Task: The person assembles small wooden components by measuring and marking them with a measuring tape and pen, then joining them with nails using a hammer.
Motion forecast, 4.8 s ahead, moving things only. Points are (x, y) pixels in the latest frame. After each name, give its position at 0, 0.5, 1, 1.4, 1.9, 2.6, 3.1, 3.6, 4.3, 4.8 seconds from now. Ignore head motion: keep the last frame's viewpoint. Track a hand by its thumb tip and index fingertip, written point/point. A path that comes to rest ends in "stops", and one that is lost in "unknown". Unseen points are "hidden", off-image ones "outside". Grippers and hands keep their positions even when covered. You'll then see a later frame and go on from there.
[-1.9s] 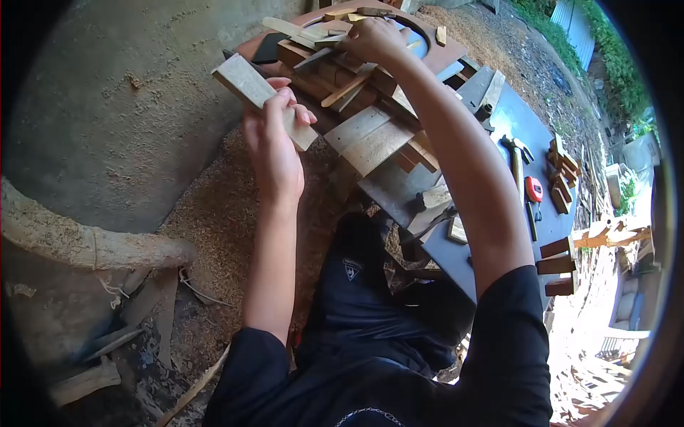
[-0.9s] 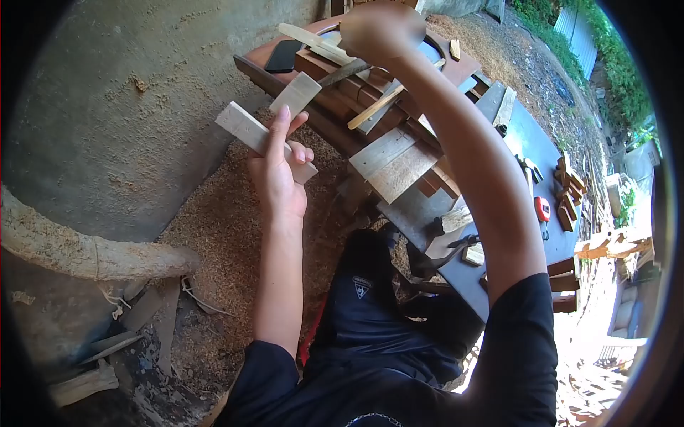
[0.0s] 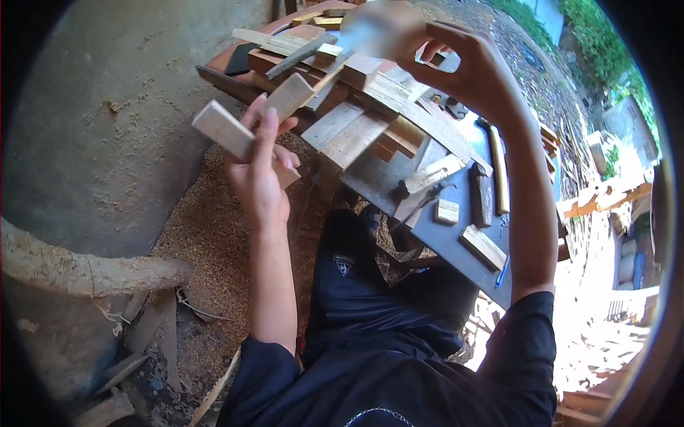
long pale wooden strip: (246, 143) (472, 236) (500, 246) (489, 261) (495, 258) (474, 253) (500, 260) (488, 261) (496, 263) (501, 262)
short flat rectangular wooden block: (287, 98) (496, 255) (513, 267) (538, 274) (533, 265) (510, 259) (519, 263) (524, 268) (513, 274) (524, 265)
small square wooden block with a nail: (440, 60) (504, 283) (517, 280) stops
left hand: (270, 112)/(269, 101) (492, 257)/(488, 237) (513, 266)/(506, 255) (495, 239)/(509, 254) (485, 239)/(509, 264) (468, 235)/(495, 254) (472, 270)/(465, 259) (466, 262)/(473, 249) (486, 271)/(492, 256) (484, 280)/(491, 261)
right hand: (413, 64)/(405, 37) (511, 296)/(520, 287) (516, 290)/(529, 272) (537, 282)/(545, 269) (524, 278)/(542, 254) (501, 270)/(516, 245) (508, 272)/(524, 250) (515, 278)/(529, 257) (507, 282)/(514, 264) (531, 271)/(521, 252)

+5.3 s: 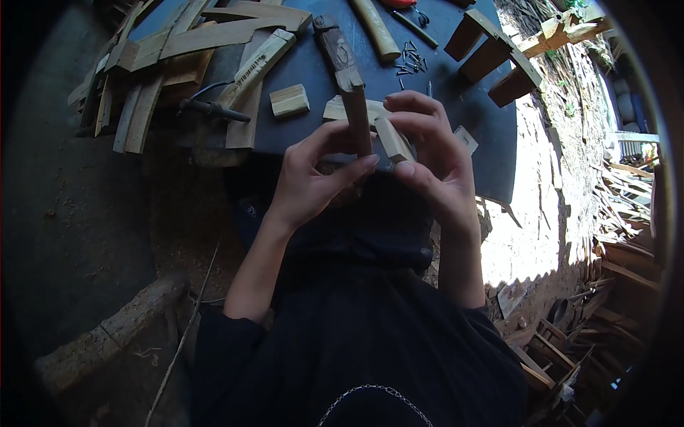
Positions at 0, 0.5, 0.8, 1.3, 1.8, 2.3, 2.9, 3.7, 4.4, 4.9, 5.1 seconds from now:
long pale wooden strip: (356, 112) (302, 105) (323, 103) (317, 110) (368, 115) (371, 129) (414, 157) (380, 122) (359, 142) hidden hidden
short flat rectangular wooden block: (393, 141) (389, 150) (397, 148) (396, 156) (379, 147) (382, 156) (442, 119) (421, 99) (376, 114) (370, 125) (370, 124)
left hand: (372, 165)/(362, 126) (334, 139)/(313, 80) (343, 145)/(322, 83) (298, 138)/(299, 97) (376, 117)/(359, 74) (376, 136)/(360, 103) (376, 167)/(387, 144) (369, 147)/(363, 120) (372, 160)/(362, 104) (292, 97)/(389, 69) (288, 99)/(390, 78)
right hand: (393, 170)/(390, 118) (389, 169)/(399, 134) (392, 169)/(401, 136) (396, 171)/(400, 134) (389, 167)/(399, 127) (396, 170)/(405, 142) (452, 140)/(450, 101) (431, 123)/(427, 68) (376, 136)/(365, 103) (363, 151)/(369, 67) (362, 150)/(371, 65)

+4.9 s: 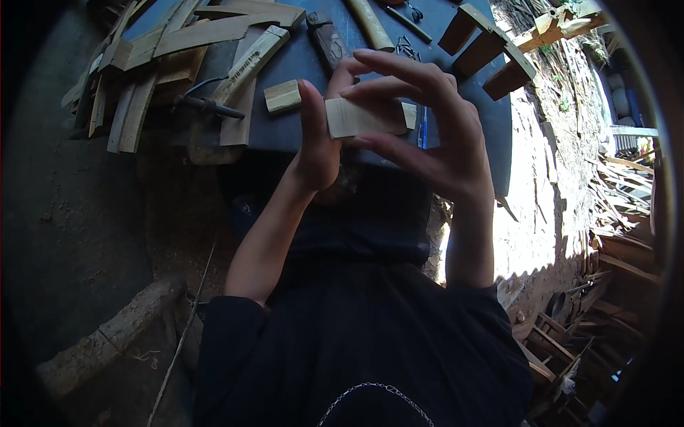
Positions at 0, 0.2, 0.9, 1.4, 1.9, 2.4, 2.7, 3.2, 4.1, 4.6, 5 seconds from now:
long pale wooden strip: hidden hidden hidden hidden hidden hidden hidden hidden hidden (343, 148) (354, 129)
short flat rectangular wooden block: (366, 116) (366, 115) (342, 130) (352, 131) (351, 131) (350, 131) (348, 127) (344, 131) (341, 137) (336, 118) (355, 103)
small metal nail: hidden hidden hidden hidden hidden (407, 70) (363, 111) (350, 131) hidden hidden hidden
left hand: (287, 88)/(383, 62) (283, 90)/(385, 70) (356, 169)/(325, 91) (362, 161)/(346, 105) (360, 160)/(348, 107) (358, 156)/(349, 104) (359, 154)/(348, 101) (359, 154)/(350, 108) (363, 154)/(345, 108) (357, 130)/(337, 91) (383, 140)/(341, 64)
right hand: (359, 143)/(364, 57) (359, 142)/(366, 55) (352, 152)/(335, 128) (389, 153)/(398, 79) (402, 85)/(414, 78) (416, 74)/(415, 62) (390, 126)/(380, 102) (369, 127)/(355, 108) (361, 128)/(342, 110) (360, 113)/(334, 95) (379, 116)/(355, 95)

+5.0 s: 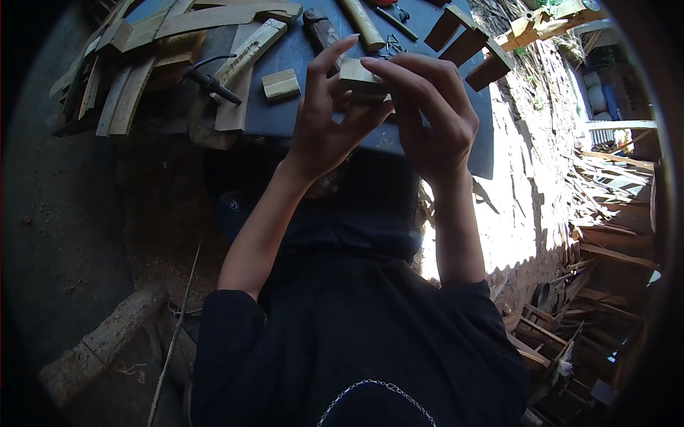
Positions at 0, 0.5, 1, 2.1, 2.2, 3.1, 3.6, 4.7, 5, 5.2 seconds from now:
long pale wooden strip: (361, 102) (369, 92) hidden hidden hidden hidden hidden (407, 84) stops
short flat rectangular wooden block: (366, 77) (376, 68) (364, 68) (391, 65) (392, 62) (385, 62) (378, 64) (383, 61) (380, 63) (380, 66)
left hand: (387, 114)/(352, 44) (370, 97)/(375, 39) (362, 66)/(396, 60) (388, 68)/(383, 33) (395, 70)/(379, 27) (393, 71)/(383, 43) (393, 74)/(382, 46) (390, 67)/(386, 47) (390, 72)/(378, 49) (391, 77)/(380, 50)
right hand: (387, 89)/(374, 63) (400, 83)/(390, 61) (383, 88)/(382, 67) (418, 65)/(428, 30) (420, 64)/(427, 31) (415, 58)/(427, 27) (407, 64)/(410, 31) (412, 72)/(422, 62) stops

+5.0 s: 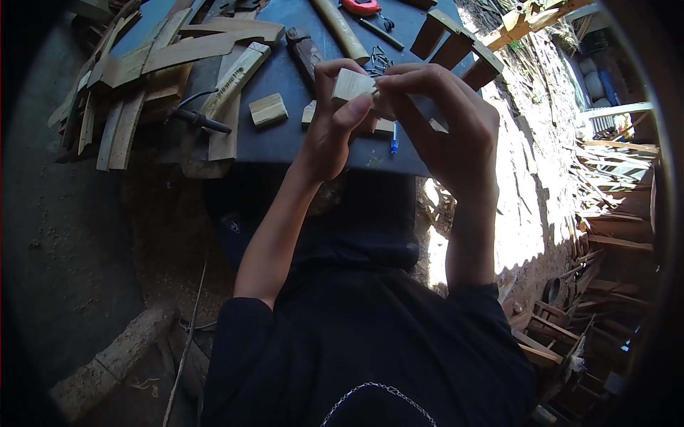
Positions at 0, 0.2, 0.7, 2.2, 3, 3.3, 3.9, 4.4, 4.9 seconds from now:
long pale wooden strip: (382, 108) (382, 108) (371, 118) (367, 113) (337, 97) stops
short flat rectangular wooden block: (356, 88) (356, 90) (351, 92) (367, 90) (430, 127) (425, 132) (422, 138) stops
small metal nail: (374, 91) (374, 91) (371, 93) (379, 83) (429, 124) (427, 132) (426, 137) (421, 134) (421, 135)
left hand: (365, 97)/(355, 71) (366, 102)/(357, 72) (363, 99)/(359, 67) (348, 92)/(351, 76) (412, 102)/(407, 87) (406, 114)/(405, 94) (413, 146)/(415, 128) (414, 140)/(415, 132) (415, 141)/(414, 136)
right hand: (386, 97)/(390, 85) (386, 94)/(390, 85) (380, 98)/(388, 87) (395, 85)/(393, 74) (435, 126)/(438, 120) (430, 137)/(434, 131) (432, 141)/(435, 132) (429, 142)/(432, 132) (381, 57)/(389, 33)

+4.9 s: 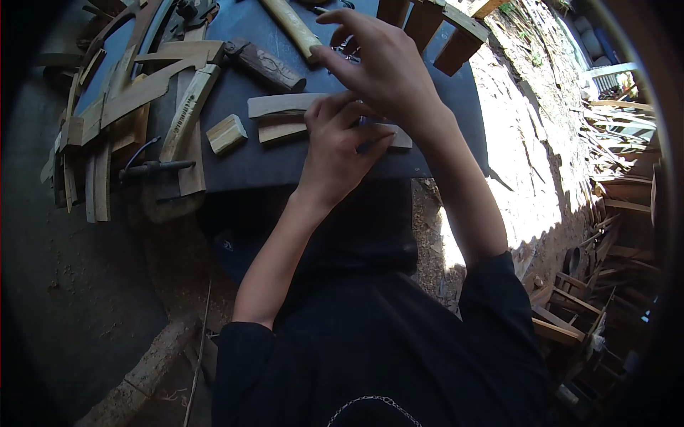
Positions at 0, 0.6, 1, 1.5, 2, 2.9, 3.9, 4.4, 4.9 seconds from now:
claw hammer with wooden handle: (289, 23) (352, 45) (488, 167) (445, 172) (453, 172) (458, 172) (438, 175) (446, 174) (455, 180)
right hand: (325, 52)/(329, 21) outside/(308, 19) (481, 164)/(476, 140) (440, 198)/(452, 157) (444, 194)/(463, 149) (454, 195)/(471, 150) (430, 198)/(448, 155) (438, 198)/(457, 153) (442, 202)/(470, 153)

